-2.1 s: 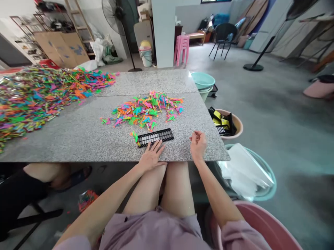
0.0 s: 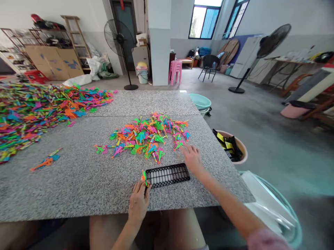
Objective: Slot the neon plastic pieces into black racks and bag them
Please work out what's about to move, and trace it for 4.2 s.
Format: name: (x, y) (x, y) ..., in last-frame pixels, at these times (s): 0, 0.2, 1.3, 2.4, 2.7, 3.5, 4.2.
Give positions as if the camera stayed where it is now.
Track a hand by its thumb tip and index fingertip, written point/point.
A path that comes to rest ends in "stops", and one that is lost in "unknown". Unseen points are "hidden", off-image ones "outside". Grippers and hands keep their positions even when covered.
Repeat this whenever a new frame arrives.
black plastic rack: (167, 175) (167, 176) (171, 180) (171, 183) (172, 182) (178, 184) (178, 184)
green and orange plastic piece: (178, 146) (177, 145) (148, 171) (150, 175) stops
pink and green plastic piece: hidden hidden hidden (171, 175) (162, 184) (160, 185) (157, 183)
left hand: (149, 187)/(150, 184) (150, 187)/(150, 185) (151, 189)/(152, 190) (157, 196)/(156, 187) (155, 197)/(156, 188) (147, 200)/(142, 188) (159, 191)/(160, 177)
right hand: (182, 156)/(176, 151) (179, 140)/(174, 140) (149, 174)/(146, 166) (166, 178)/(166, 174) (156, 191)/(158, 192) (156, 194)/(156, 190) (156, 192)/(155, 190)

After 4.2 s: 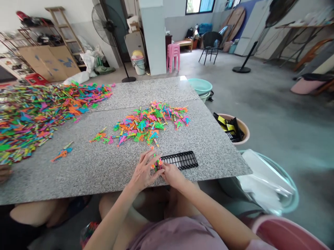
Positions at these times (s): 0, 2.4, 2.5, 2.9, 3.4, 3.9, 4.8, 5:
green plastic piece: hidden (176, 153) (180, 152) (170, 154) (159, 156) (155, 152) hidden hidden
orange and blue plastic piece: hidden (167, 140) (167, 140) (167, 140) (167, 140) (164, 138) (161, 164) (160, 165)
right hand: (159, 171)/(159, 170) (173, 161)/(175, 160) (173, 161)/(174, 160) (164, 161)/(161, 156) (160, 159)/(156, 153) (166, 138)/(163, 139) (161, 171)/(162, 168) (162, 171)/(161, 168)

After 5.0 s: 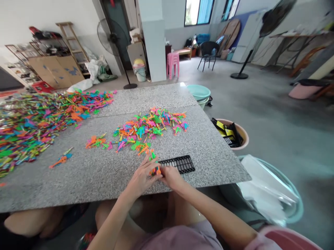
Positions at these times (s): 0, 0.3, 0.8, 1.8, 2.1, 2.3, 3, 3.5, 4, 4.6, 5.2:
pink and green plastic piece: (172, 133) (172, 133) (171, 134) (161, 157) (158, 157) (158, 157) (158, 157) hidden hidden hidden hidden
blue and pink plastic piece: (184, 126) (184, 126) (184, 126) (184, 126) (184, 126) (184, 126) (179, 134) (165, 168) (160, 170) stops
right hand: (160, 178)/(159, 174) (174, 146)/(174, 145) (169, 143)/(166, 142) (158, 160)/(158, 162) (159, 161)/(156, 157) (177, 138)/(177, 133) (181, 140)/(179, 140) (165, 175)/(163, 172) (166, 168)/(164, 164) (171, 131)/(168, 131) (180, 133)/(177, 130)

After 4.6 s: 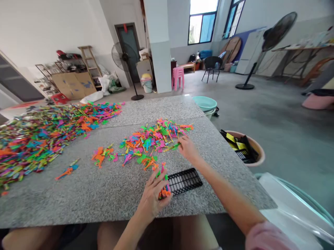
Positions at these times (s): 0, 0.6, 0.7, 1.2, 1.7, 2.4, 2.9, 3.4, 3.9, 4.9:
green plastic piece with orange tip: (172, 147) (175, 142) (175, 142) (176, 143) (169, 176) (160, 175) hidden hidden hidden hidden
pink and green plastic piece: hidden hidden hidden hidden hidden hidden hidden hidden (172, 185) (163, 190)
left hand: (167, 192)/(169, 185) (167, 192)/(168, 185) (167, 192)/(168, 185) (166, 193)/(168, 186) (164, 193)/(166, 187) (162, 198)/(165, 192) unknown
right hand: (180, 145)/(176, 144) (188, 146)/(185, 143) (186, 145)/(180, 141) (180, 147)/(176, 146) (167, 178)/(164, 177) (169, 150)/(163, 147) unknown

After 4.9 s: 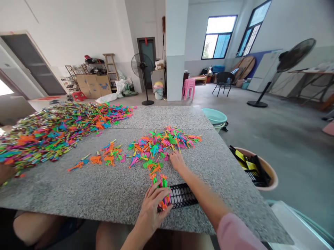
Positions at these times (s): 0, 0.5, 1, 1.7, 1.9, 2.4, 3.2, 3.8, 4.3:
green and pink plastic piece: (170, 156) (186, 173) (171, 184) (166, 181) hidden hidden hidden hidden hidden
orange and green plastic piece: hidden hidden hidden hidden hidden (168, 170) (181, 190) (164, 199) (163, 197)
green and orange plastic piece: hidden hidden hidden hidden hidden hidden (161, 169) (161, 169) (167, 165)
left hand: (168, 202)/(171, 191) (168, 201)/(172, 191) (168, 201)/(171, 189) (168, 204)/(174, 197) (169, 205)/(175, 197) (162, 203)/(166, 193) (163, 202)/(166, 191) (165, 202)/(169, 195) (164, 202)/(168, 192)
right hand: (173, 158)/(170, 157) (181, 183)/(180, 178) (166, 189)/(162, 185) (168, 169)/(163, 165) (161, 161)/(158, 160) (174, 168)/(172, 169) (168, 203)/(171, 204) (167, 204)/(165, 202) (171, 168)/(169, 168)

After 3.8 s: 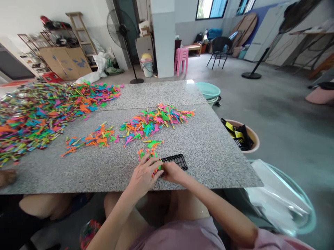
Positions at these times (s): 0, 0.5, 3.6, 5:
green and orange plastic piece: (154, 144) (161, 140) (193, 146) (194, 146)
left hand: (161, 170)/(164, 164) (160, 171)/(163, 162) (161, 192)/(158, 186) unknown
right hand: (164, 172)/(162, 172) (166, 143)/(163, 143) (200, 148)/(204, 144) (202, 147)/(202, 143)

